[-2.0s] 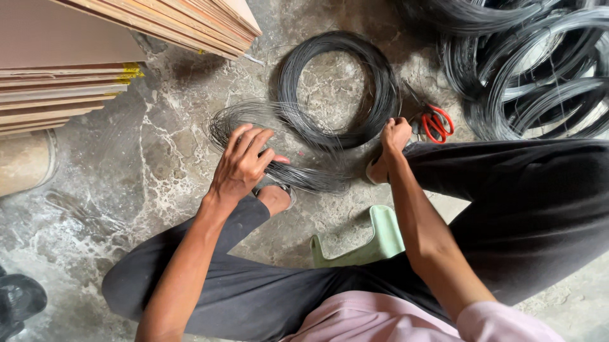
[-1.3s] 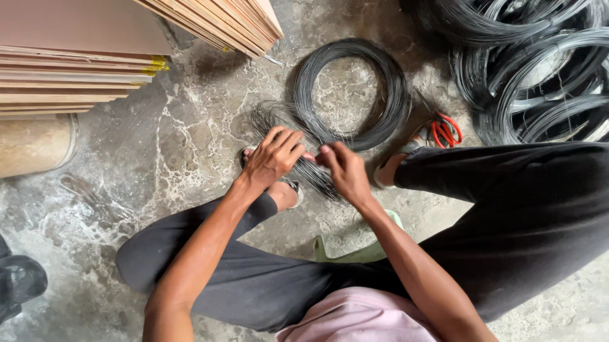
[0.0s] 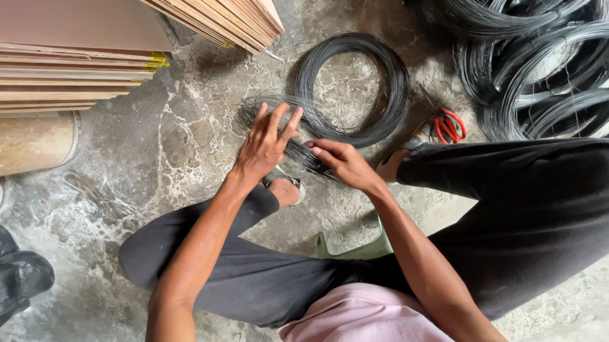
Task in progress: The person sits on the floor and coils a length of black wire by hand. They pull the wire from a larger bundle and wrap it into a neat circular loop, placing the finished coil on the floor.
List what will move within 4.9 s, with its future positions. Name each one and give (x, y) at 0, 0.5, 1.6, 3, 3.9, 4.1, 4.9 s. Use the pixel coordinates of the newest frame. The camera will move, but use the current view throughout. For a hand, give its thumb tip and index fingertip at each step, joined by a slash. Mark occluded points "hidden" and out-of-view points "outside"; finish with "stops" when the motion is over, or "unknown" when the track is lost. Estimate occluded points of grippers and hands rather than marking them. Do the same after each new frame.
left hand: (295, 130)/(303, 108) (295, 132)/(282, 129) (281, 129)/(266, 129) (283, 127)/(290, 113) (295, 134)/(288, 132) (293, 131)/(290, 131) (284, 128)/(265, 125)
right hand: (314, 150)/(305, 142) (367, 104)/(416, 91) (377, 132)/(378, 142) (332, 130)/(325, 127) (360, 106)/(353, 103) (315, 139)/(312, 146) (370, 131)/(361, 148)

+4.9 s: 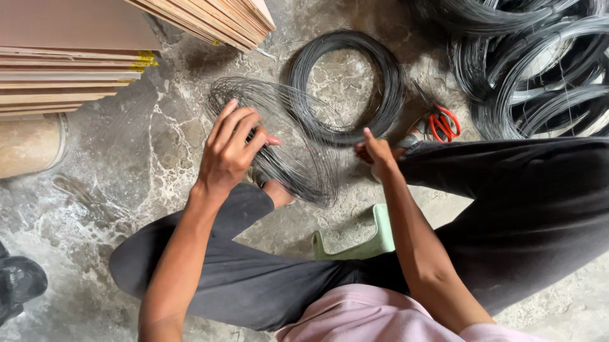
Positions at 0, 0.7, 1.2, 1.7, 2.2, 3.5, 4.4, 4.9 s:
loose coil of thin black wire: (276, 141) (268, 145) (280, 143) (286, 145) (289, 145) (293, 145) (287, 144) (283, 139)
left hand: (279, 132)/(259, 130) (276, 137)/(258, 133) (285, 138)/(273, 137) (292, 139)/(307, 127) (294, 137)/(293, 139) (295, 140)/(294, 140) (292, 136)/(301, 131) (292, 138)/(295, 137)
right hand: (366, 129)/(357, 146) (384, 101)/(397, 97) (355, 119)/(347, 125) (320, 151)/(321, 137) (378, 95)/(421, 85) (366, 111)/(422, 90) (298, 181)/(311, 169) (297, 177)/(330, 111)

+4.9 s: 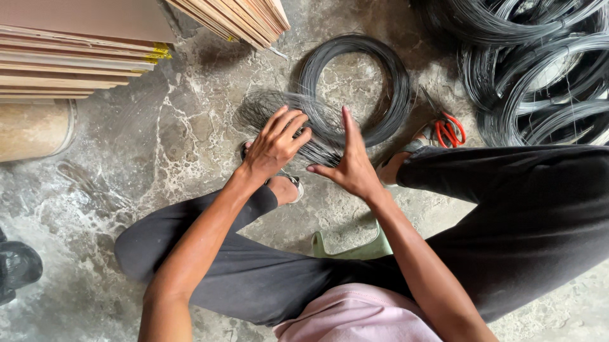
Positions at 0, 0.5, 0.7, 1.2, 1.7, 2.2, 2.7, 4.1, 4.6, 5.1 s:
loose coil of thin black wire: (294, 132) (301, 139) (301, 136) (275, 137) (284, 156) (289, 146) (293, 159) (275, 148) (271, 142) (283, 143)
left hand: (303, 131)/(306, 130) (279, 146)/(309, 124) (302, 131)/(300, 123) (288, 139)/(277, 111) (299, 148)/(302, 118) (303, 147)/(283, 136) (304, 143)/(298, 128) (268, 129)/(248, 124) (273, 129)/(254, 121) (292, 127)/(281, 123)
right hand: (306, 169)/(342, 106) (295, 165)/(299, 160) (290, 169)/(303, 170) (392, 92)/(390, 93) (314, 150)/(307, 139) (378, 113)/(409, 113) (358, 145)/(356, 143) (361, 126)/(360, 144) (387, 109)/(387, 120) (382, 101)/(380, 98)

